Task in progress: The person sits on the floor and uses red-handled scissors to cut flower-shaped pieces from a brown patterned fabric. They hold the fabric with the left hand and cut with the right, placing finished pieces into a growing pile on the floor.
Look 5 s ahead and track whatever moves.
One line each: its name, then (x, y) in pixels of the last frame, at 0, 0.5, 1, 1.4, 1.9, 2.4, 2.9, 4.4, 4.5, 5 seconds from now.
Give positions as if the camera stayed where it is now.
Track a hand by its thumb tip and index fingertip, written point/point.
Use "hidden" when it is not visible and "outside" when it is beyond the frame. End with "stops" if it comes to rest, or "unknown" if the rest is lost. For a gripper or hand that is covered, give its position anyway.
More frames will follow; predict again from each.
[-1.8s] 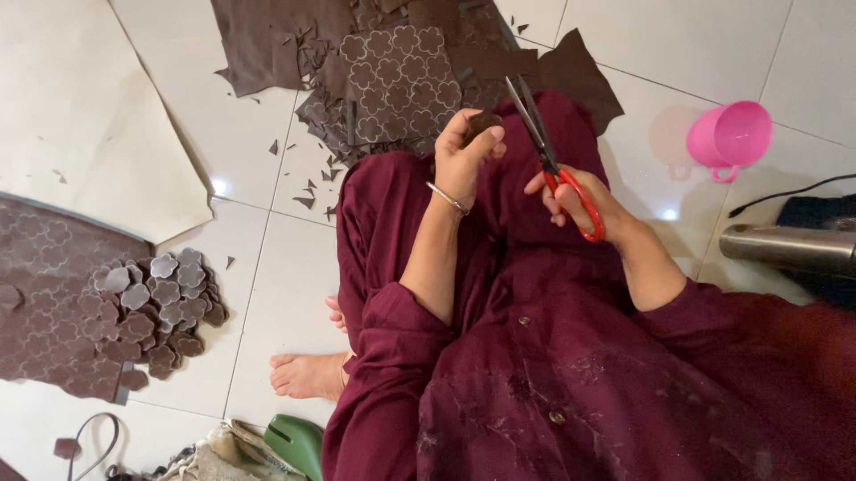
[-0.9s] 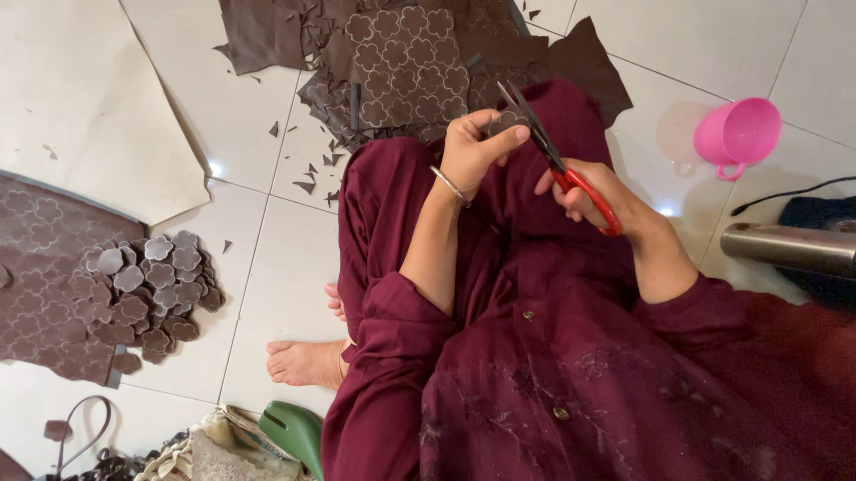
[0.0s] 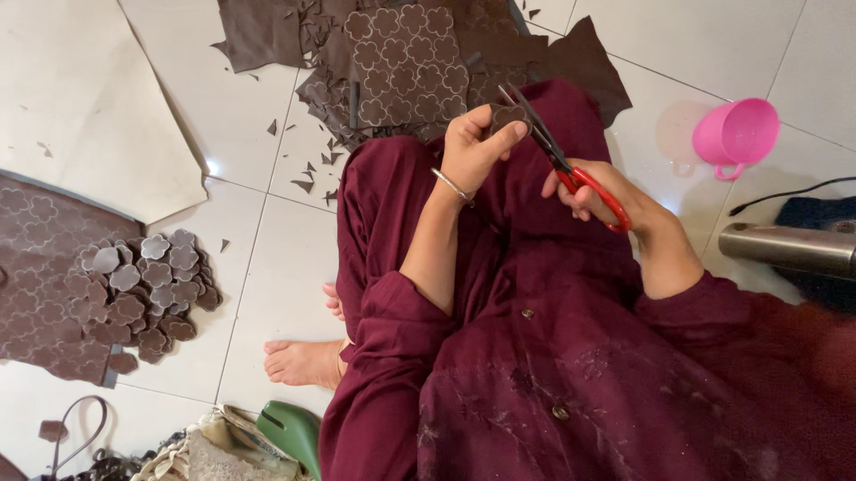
red-handled scissors: (558, 159) (555, 158) (557, 160) (561, 159) (567, 147) (554, 144) (553, 145) (578, 125) stops
left hand: (523, 127)/(518, 129) (521, 123)/(513, 130) (519, 124)/(515, 128) (513, 120)/(506, 120) (509, 117)/(504, 112) (518, 124)/(514, 119) (517, 123)/(514, 119) (108, 260)/(121, 254) (109, 246)/(115, 236) outside
right hand: (585, 190)/(553, 195) (582, 190)/(553, 199) (586, 188)/(559, 203) (590, 187)/(565, 204) (595, 181)/(550, 181) (574, 182)/(534, 175) (582, 180)/(542, 182) (620, 121)/(555, 165) (617, 120)/(554, 165) (612, 121)/(556, 166)

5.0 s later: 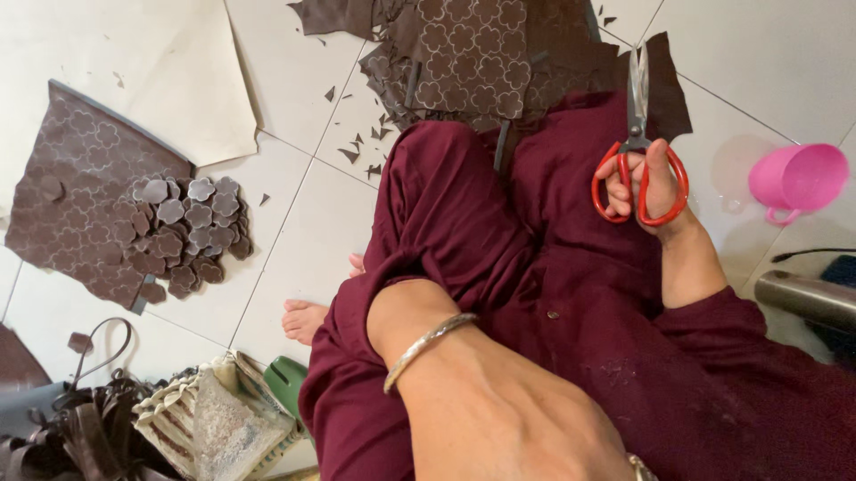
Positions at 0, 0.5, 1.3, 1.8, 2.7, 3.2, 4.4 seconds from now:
red-handled scissors: (637, 140) (637, 146) (637, 149) (622, 147) (727, 94) (736, 96) (633, 169)
brown flower-patterned fabric sheet: (472, 56) (479, 58) (478, 74) (557, 16) (627, 67) (615, 86) (555, 51)
left hand: outside (514, 16)/outside (444, 29)/(451, 14) (536, 59)/(529, 32) (528, 125)/(555, 103) (558, 137)/(561, 115) (523, 106)/(533, 101)
right hand: (674, 142)/(604, 179) (661, 151)/(606, 185) (645, 154)/(606, 186) (637, 166)/(583, 173) (674, 130)/(689, 116) (695, 127)/(708, 110) (626, 189)/(602, 188)

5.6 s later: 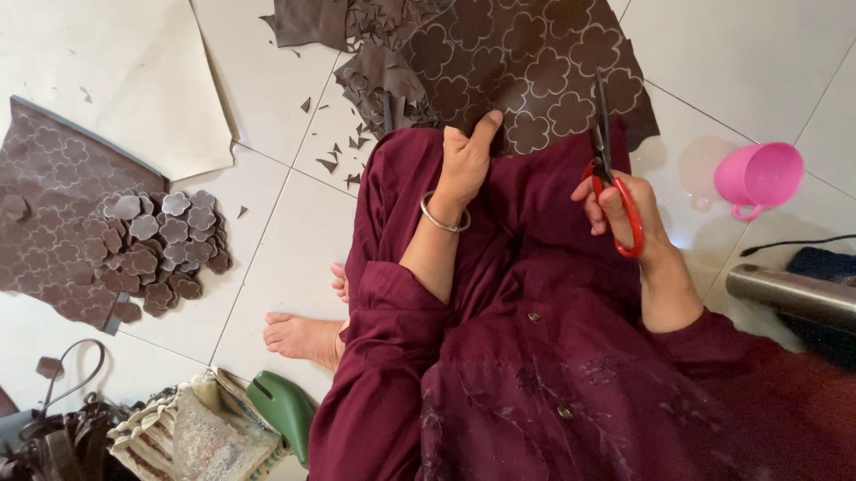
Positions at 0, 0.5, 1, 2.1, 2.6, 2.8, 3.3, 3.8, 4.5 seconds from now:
brown flower-patterned fabric sheet: (524, 67) (519, 68) (525, 74) (537, 85) (540, 86) (542, 88) (549, 90) stops
left hand: (495, 116)/(501, 105) (490, 115)/(497, 111) (493, 120)/(498, 113) (528, 140)/(523, 111) (530, 143)/(528, 119) (530, 143)/(526, 119) (533, 148)/(529, 122) stops
right hand: (611, 192)/(582, 199) (607, 196)/(593, 208) (601, 193)/(586, 204) (618, 188)/(576, 199) (617, 184)/(571, 193) (613, 182)/(571, 195) (625, 184)/(578, 195) (631, 179)/(574, 196) (635, 172)/(580, 202)

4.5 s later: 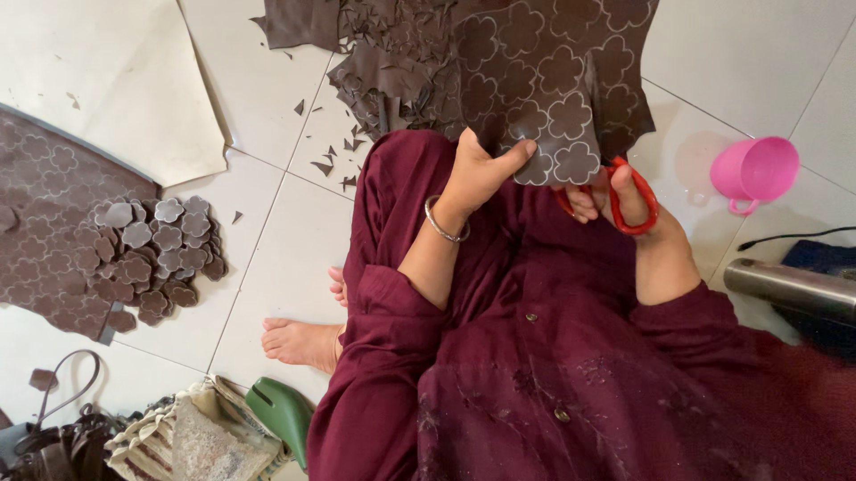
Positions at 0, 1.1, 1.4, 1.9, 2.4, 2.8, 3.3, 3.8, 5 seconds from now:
red-handled scissors: (601, 150) (599, 150) (596, 150) (591, 144) (597, 144) (592, 141) stops
left hand: (530, 147)/(526, 123) (528, 148)/(525, 127) (528, 147)/(525, 129) (528, 147)/(524, 131) (527, 149)/(522, 131) (526, 147)/(522, 126) (528, 148)/(524, 129) (531, 149)/(531, 128) (529, 139)/(544, 141)
right hand: (631, 168)/(576, 198) (627, 162)/(576, 196) (624, 161)/(582, 199) (618, 153)/(567, 189) (630, 160)/(589, 200) (623, 158)/(586, 199) (622, 156)/(574, 192) (625, 150)/(565, 186) (566, 139)/(537, 142)

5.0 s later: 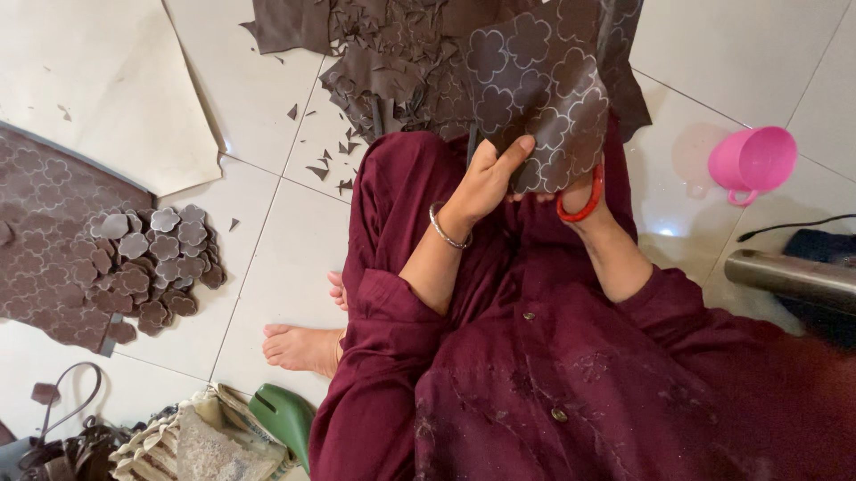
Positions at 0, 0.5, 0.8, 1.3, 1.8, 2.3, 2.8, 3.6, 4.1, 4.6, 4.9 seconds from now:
red-handled scissors: (586, 131) (588, 130) (590, 129) (600, 123) (607, 116) (612, 109) (616, 103) (624, 102) (626, 104) stops
brown flower-patterned fabric sheet: (540, 96) (542, 98) (541, 99) (545, 102) (545, 103) (542, 104) (544, 104) (540, 107) (535, 105) (542, 117) (540, 115)
left hand: (526, 136)/(541, 138) (527, 139)/(538, 147) (528, 142)/(537, 152) (527, 143)/(536, 149) (527, 144)/(537, 150) (522, 144)/(528, 156) (521, 144)/(527, 151) (513, 148)/(523, 129) (507, 145)/(519, 134) stops
right hand: (563, 135)/(534, 139) (568, 144)/(549, 125) (571, 140)/(549, 121) (582, 134)/(554, 119) (591, 133)/(563, 126) (614, 129)/(583, 131) (628, 131)/(592, 139) (667, 131)/(600, 137) (669, 132)/(594, 155) (684, 125)/(595, 156) (679, 126)/(599, 167)

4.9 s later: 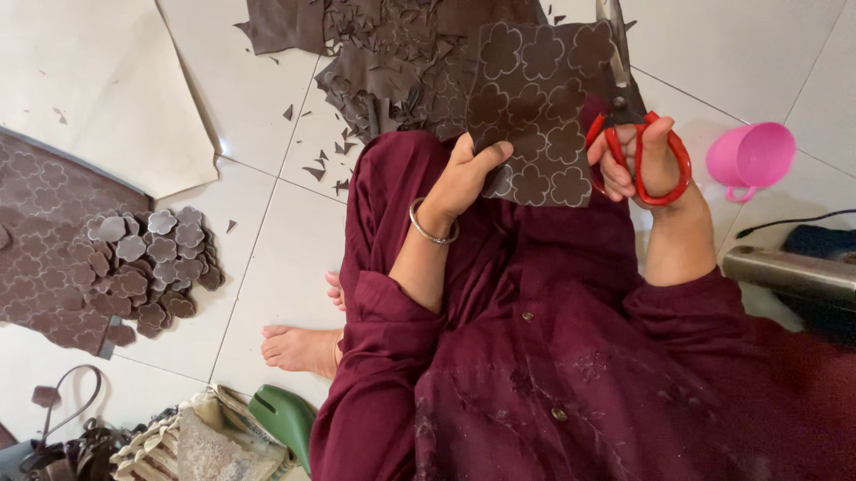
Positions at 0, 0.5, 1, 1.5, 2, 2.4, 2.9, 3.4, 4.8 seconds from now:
red-handled scissors: (625, 107) (622, 103) (663, 83) (726, 90) (706, 90) (561, 189) (548, 175) stops
brown flower-patterned fabric sheet: (536, 112) (502, 80) (547, 87) (590, 97) (553, 74) (477, 53) (498, 61) (504, 69) (512, 81)
left hand: (505, 148)/(517, 134) (493, 130)/(501, 119) (487, 133)/(495, 92) (519, 153)/(524, 152) (508, 128)/(512, 126) (488, 110)/(489, 99) (510, 122)/(513, 116) (517, 130)/(518, 119) (521, 142)/(509, 105)
right hand: (676, 122)/(597, 165) (632, 138)/(578, 142) (610, 113)/(624, 92) (665, 114)/(692, 110) (666, 120)/(658, 105) (563, 205)/(540, 212) (548, 203)/(530, 197) (559, 199)/(538, 202) (570, 197)/(548, 208)

